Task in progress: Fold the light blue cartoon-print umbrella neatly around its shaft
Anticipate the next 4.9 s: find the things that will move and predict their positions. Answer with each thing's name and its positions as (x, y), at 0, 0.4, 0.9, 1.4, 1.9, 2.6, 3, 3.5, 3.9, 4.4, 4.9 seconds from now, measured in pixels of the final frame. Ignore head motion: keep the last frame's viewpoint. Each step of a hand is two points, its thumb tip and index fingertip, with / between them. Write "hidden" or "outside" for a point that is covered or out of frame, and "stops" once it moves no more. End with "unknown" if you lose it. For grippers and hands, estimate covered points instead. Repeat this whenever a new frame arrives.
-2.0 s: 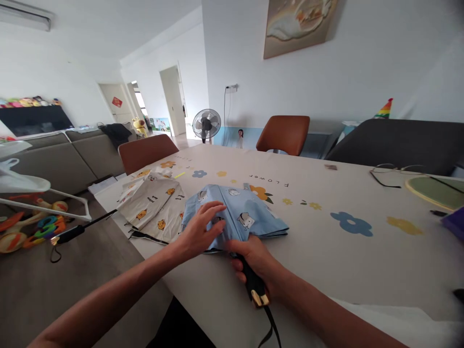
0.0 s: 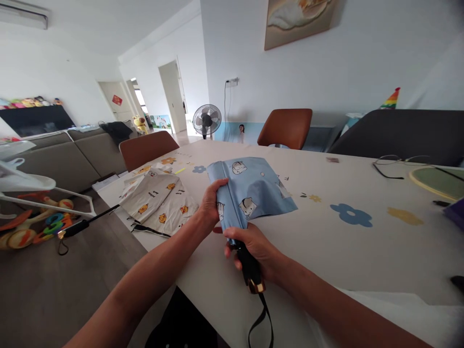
light blue cartoon-print umbrella: (237, 203) (237, 200) (232, 215) (240, 219) (247, 216) (244, 208) (246, 207) (243, 205) (242, 204) (243, 204) (238, 209)
left hand: (228, 180)/(235, 184) (226, 180)/(236, 185) (212, 180)/(212, 178) (261, 194)/(275, 196) (278, 189)/(288, 198) (203, 204)/(214, 196) (228, 219)/(236, 219) (228, 224)/(224, 229) (228, 225)/(223, 231) (226, 217)/(230, 214) (230, 185)/(218, 175)
right hand: (225, 231)/(223, 233) (224, 229)/(224, 226) (222, 234)/(226, 239) (221, 235)/(227, 239) (225, 232)/(228, 234) (230, 228)/(232, 231) (229, 228)/(229, 226) (234, 226)/(234, 228) (237, 208)/(234, 224) (230, 220)/(231, 222) (226, 232)/(229, 234)

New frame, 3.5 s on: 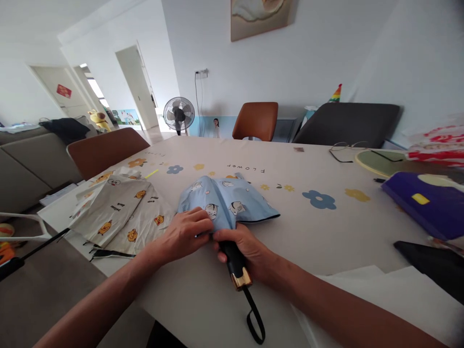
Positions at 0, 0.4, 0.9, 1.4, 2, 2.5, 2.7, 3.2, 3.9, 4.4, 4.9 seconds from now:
light blue cartoon-print umbrella: (223, 208) (222, 207) (223, 206) (218, 211) (222, 205) (223, 207) (217, 212) (214, 208) (217, 216) (224, 212) (220, 215)
left hand: (209, 230)/(206, 236) (209, 232)/(205, 239) (206, 224)/(210, 220) (207, 186)/(193, 176) (210, 183)/(205, 181) (216, 188)/(216, 188) (209, 186)/(215, 189) (200, 184)/(209, 184) (196, 188)/(179, 176) (218, 196)/(219, 197) (214, 197)/(212, 195)
right hand: (215, 234)/(216, 236) (217, 212)/(216, 230) (211, 226)/(212, 228) (208, 241)/(211, 242) (210, 235)/(214, 237) (212, 240)/(217, 243) (210, 246)/(216, 248) (199, 243)/(198, 234) (202, 248)/(207, 252) (207, 231)/(209, 238) (203, 237)/(199, 237)

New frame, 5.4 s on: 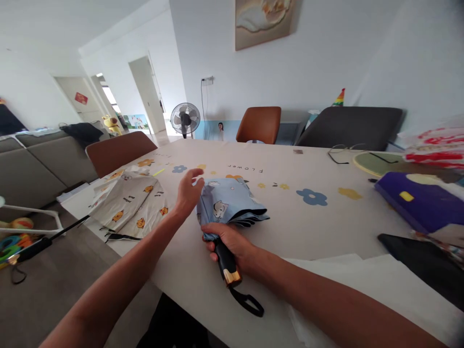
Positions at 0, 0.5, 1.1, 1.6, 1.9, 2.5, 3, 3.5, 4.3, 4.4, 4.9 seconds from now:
light blue cartoon-print umbrella: (221, 208) (222, 209) (214, 201) (211, 207) (221, 196) (262, 183) (263, 184) (256, 183) (238, 189) (237, 187) (271, 179)
left hand: (201, 177)/(203, 170) (248, 197)/(258, 202) (164, 191)/(170, 194) (154, 216)/(155, 216) (170, 204)/(174, 205) (241, 169)/(252, 167) (258, 167)/(257, 161) (234, 171)/(235, 166) (211, 197)/(219, 197) (211, 198)/(219, 196) (247, 188)/(252, 185)
right hand: (203, 228)/(207, 232) (206, 227)/(208, 230) (203, 217)/(208, 225) (206, 215)/(209, 225) (216, 210)/(221, 218) (246, 191)/(248, 198) (247, 191)/(248, 200) (241, 190)/(243, 200) (227, 201)/(234, 211) (227, 201)/(232, 211) (255, 183)/(256, 190)

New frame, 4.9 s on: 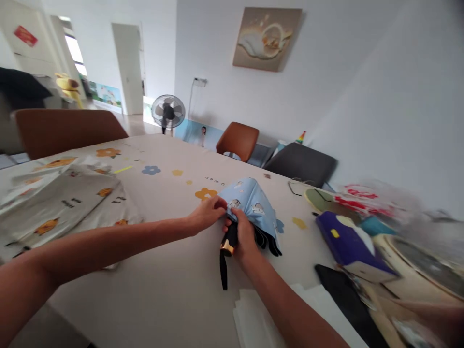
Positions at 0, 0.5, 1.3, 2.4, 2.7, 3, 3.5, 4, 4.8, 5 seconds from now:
light blue cartoon-print umbrella: (245, 206) (284, 233) (263, 221) (253, 222) (254, 224) (258, 226) stops
left hand: (222, 210)/(227, 207) (271, 204)/(267, 201) (255, 189)/(241, 193) (232, 196)/(223, 199) (240, 191)/(240, 189) (283, 220)/(290, 223) (295, 227)/(301, 235) (297, 221)/(301, 224) (294, 231)/(297, 232) (299, 226)/(299, 227)
right hand: (230, 207)/(230, 215) (278, 242)/(277, 253) (262, 235)/(260, 242) (261, 236)/(260, 242) (256, 236)/(256, 240) (258, 235)/(255, 238) (258, 234)/(257, 240) (259, 235)/(255, 237) (260, 236)/(260, 241) (260, 236)/(258, 240)

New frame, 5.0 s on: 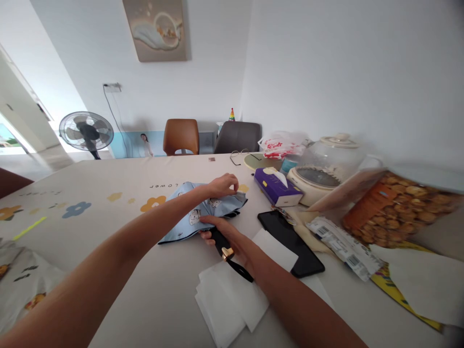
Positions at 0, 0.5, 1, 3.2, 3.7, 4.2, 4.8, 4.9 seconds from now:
light blue cartoon-print umbrella: (203, 211) (202, 207) (201, 207) (196, 205) (200, 204) (204, 202) (208, 202) (208, 202)
left hand: (235, 192)/(235, 192) (189, 173)/(192, 167) (160, 206)/(165, 207) unknown
right hand: (201, 218)/(202, 222) (204, 209)/(201, 219) (205, 205)/(202, 220) (197, 217)/(189, 222) (200, 223)/(206, 226) (204, 212)/(205, 220) (209, 215)/(218, 219) (209, 217)/(216, 222)

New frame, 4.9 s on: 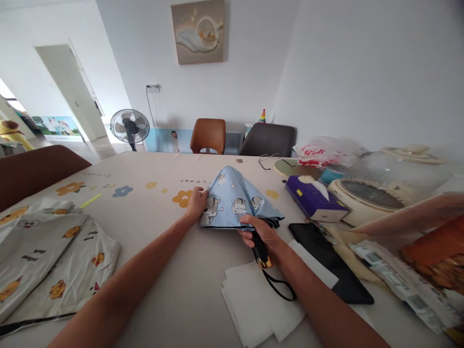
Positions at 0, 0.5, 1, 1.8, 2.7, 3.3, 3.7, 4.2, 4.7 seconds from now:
light blue cartoon-print umbrella: (238, 203) (238, 203) (258, 192) (242, 198) (231, 205) (225, 213) (221, 215) (223, 216) (230, 214)
left hand: (207, 191)/(205, 190) (233, 188)/(235, 193) (246, 209)/(252, 214) (243, 198)/(238, 204) (231, 193)/(227, 196) (220, 187)/(219, 191) (211, 185)/(211, 186) (213, 186)/(214, 188) (223, 187)/(224, 193)
right hand: (240, 218)/(247, 224) (232, 224)/(236, 230) (246, 210)/(250, 220) (231, 221)/(237, 232) (222, 222)/(223, 216) (218, 228)/(219, 230) (215, 230)/(215, 233) (216, 233)/(212, 232) (217, 230)/(223, 238)

